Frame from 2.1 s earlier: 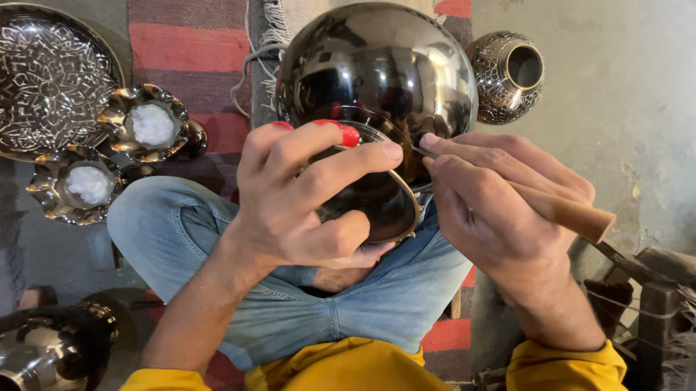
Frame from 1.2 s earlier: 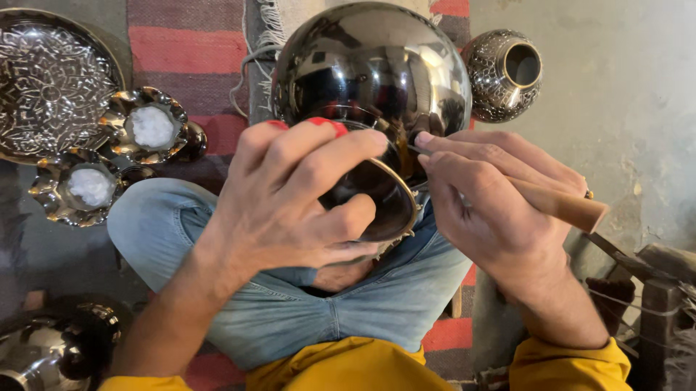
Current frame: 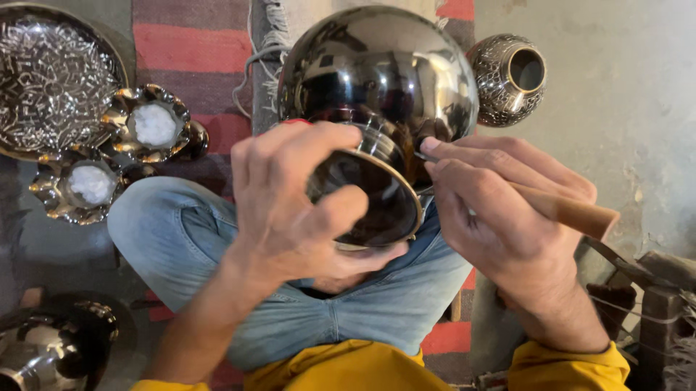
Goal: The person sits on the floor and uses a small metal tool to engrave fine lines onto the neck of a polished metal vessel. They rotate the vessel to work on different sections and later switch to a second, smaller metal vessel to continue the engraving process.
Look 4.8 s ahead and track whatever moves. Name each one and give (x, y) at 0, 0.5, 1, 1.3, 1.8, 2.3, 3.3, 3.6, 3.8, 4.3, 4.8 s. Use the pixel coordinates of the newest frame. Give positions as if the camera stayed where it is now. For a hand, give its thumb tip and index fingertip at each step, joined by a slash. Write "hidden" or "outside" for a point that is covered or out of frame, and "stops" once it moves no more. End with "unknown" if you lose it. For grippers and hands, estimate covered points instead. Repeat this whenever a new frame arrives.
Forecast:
left hand: (397, 233)/(359, 200) (394, 227)/(348, 211) (400, 234)/(358, 199) (402, 222)/(347, 212) (410, 223)/(348, 212) (387, 229)/(366, 210) (392, 226)/(369, 203) (399, 227)/(356, 213) (405, 225)/(352, 210) (411, 216)/(343, 193) (414, 213)/(335, 193)
right hand: (436, 160)/(447, 172) (434, 156)/(445, 167) (436, 154)/(447, 165) (435, 153)/(444, 161) (441, 158)/(448, 165) (436, 145)/(450, 162) (441, 155)/(450, 165) (437, 152)/(445, 163) (436, 147)/(445, 161) (442, 153)/(453, 163) (441, 156)/(455, 171)

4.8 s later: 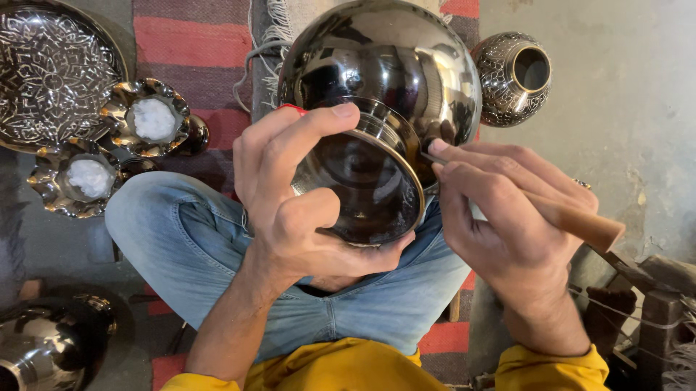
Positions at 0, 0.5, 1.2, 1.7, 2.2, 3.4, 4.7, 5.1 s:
wooden-handled engraving tool: (521, 197) (515, 198) (504, 202) (493, 212) (526, 193) (522, 175) (530, 186) (529, 187)
left hand: (413, 213)/(332, 192) (411, 211)/(335, 181) (403, 205)/(337, 174) (402, 206)/(336, 176) (414, 217)/(302, 165) (366, 215)/(344, 214) (396, 242)/(370, 206) (379, 211)/(357, 216)
right hand: (441, 156)/(455, 171) (446, 157)/(454, 171) (443, 158)/(451, 171) (441, 170)/(448, 178) (454, 163)/(473, 170) (438, 142)/(440, 146) (445, 154)/(455, 161) (446, 149)/(457, 164)

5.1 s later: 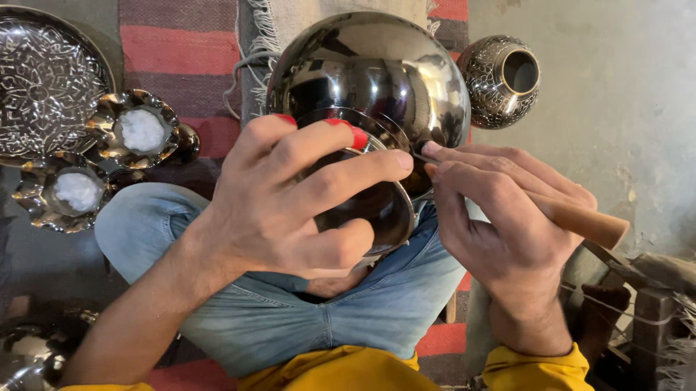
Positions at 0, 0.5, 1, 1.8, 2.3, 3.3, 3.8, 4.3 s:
wooden-handled engraving tool: (520, 195) (518, 204) (519, 205) (520, 166) (531, 175) (519, 198) (512, 208) (551, 179)
left hand: (372, 222)/(350, 228) (397, 238)/(343, 224) (397, 224)/(343, 209) (396, 232)/(339, 213) (400, 227)/(338, 211) (404, 223)/(337, 200) (407, 222)/(352, 192) (394, 228)/(336, 210)
right hand: (437, 158)/(449, 174) (439, 168)/(448, 181) (437, 168)/(451, 181) (430, 146)/(438, 157) (440, 148)/(443, 155) (439, 160)/(449, 171) (437, 169)/(450, 185) (463, 155)/(480, 162)

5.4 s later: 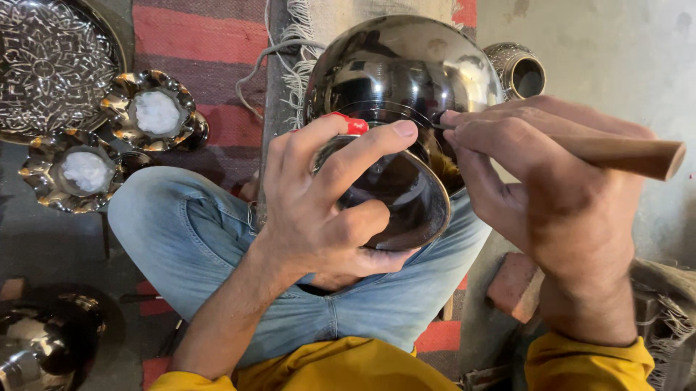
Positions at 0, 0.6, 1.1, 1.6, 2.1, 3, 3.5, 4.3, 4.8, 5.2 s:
wooden-handled engraving tool: (556, 144) (567, 166) (566, 183) (554, 200) (540, 211) (496, 232) (554, 198) (547, 159) (560, 161) (565, 186)
left hand: (419, 229)/(377, 207) (408, 237)/(360, 211) (412, 231)/(369, 204) (415, 229)/(361, 197) (416, 219)/(362, 195) (394, 234)/(360, 196) (424, 238)/(358, 207) (415, 237)/(356, 225) (416, 243)/(351, 227) (414, 245)/(348, 228)
right hand: (461, 128)/(464, 128) (466, 144)/(478, 148) (469, 159)/(479, 165) (466, 166)/(474, 177) (462, 160)/(476, 178) (443, 189)/(454, 196) (475, 165)/(495, 171) (454, 142)/(465, 148) (461, 140)/(464, 140) (470, 158)/(477, 166)

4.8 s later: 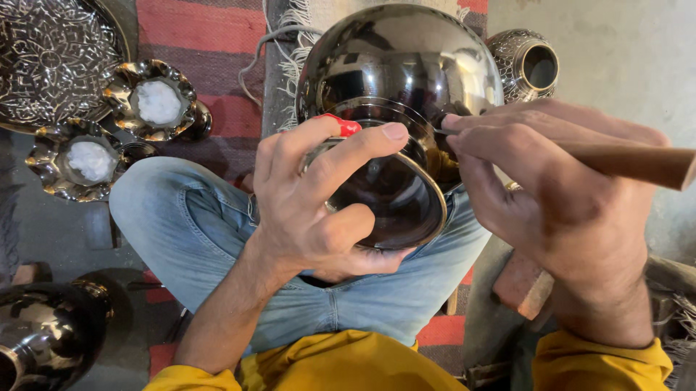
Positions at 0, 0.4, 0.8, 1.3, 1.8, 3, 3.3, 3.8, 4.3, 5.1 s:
wooden-handled engraving tool: (562, 152) (567, 178) (557, 178) (548, 195) (541, 210) (556, 154) (568, 162) (563, 176) (551, 196) (564, 182)
left hand: (414, 236)/(347, 218) (412, 238)/(343, 220) (411, 237)/(348, 208) (409, 221)/(350, 206) (406, 216)/(383, 196) (429, 223)/(356, 194) (435, 220)/(356, 192) (432, 218)/(352, 187) (428, 214)/(352, 182) (414, 216)/(360, 187)
right hand: (460, 130)/(461, 129) (470, 148)/(476, 157) (460, 142)/(471, 152) (458, 145)/(473, 167) (460, 162)/(472, 181) (464, 125)/(465, 132) (468, 140)/(477, 145) (465, 136)/(473, 151) (461, 150)/(477, 166) (473, 150)/(491, 160)

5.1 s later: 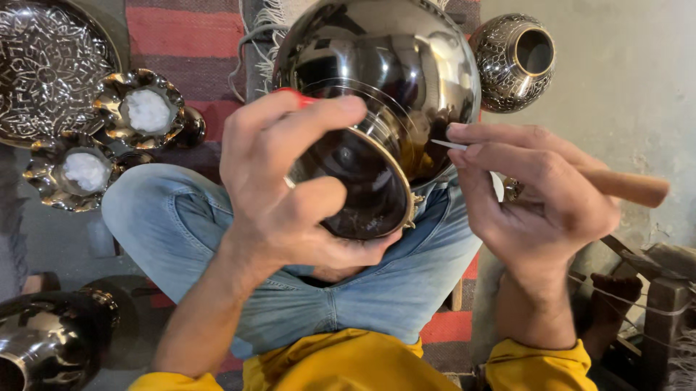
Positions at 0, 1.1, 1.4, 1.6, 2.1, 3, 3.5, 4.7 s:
wooden-handled engraving tool: (549, 168) (552, 165) (547, 167) (545, 180) (525, 192) (517, 205) (555, 161) (551, 160)
left hand: (400, 211)/(336, 184) (420, 209)/(335, 187) (417, 210)/(340, 182) (417, 209)/(335, 183) (410, 204)/(327, 177) (383, 219)/(355, 194) (410, 209)/(332, 197) (423, 207)/(336, 190)
right hand: (456, 141)/(473, 149) (452, 135)/(462, 149) (450, 129)/(461, 147) (448, 142)/(461, 161) (440, 143)/(451, 161) (449, 167)/(454, 176) (460, 141)/(470, 145) (452, 139)/(458, 147)

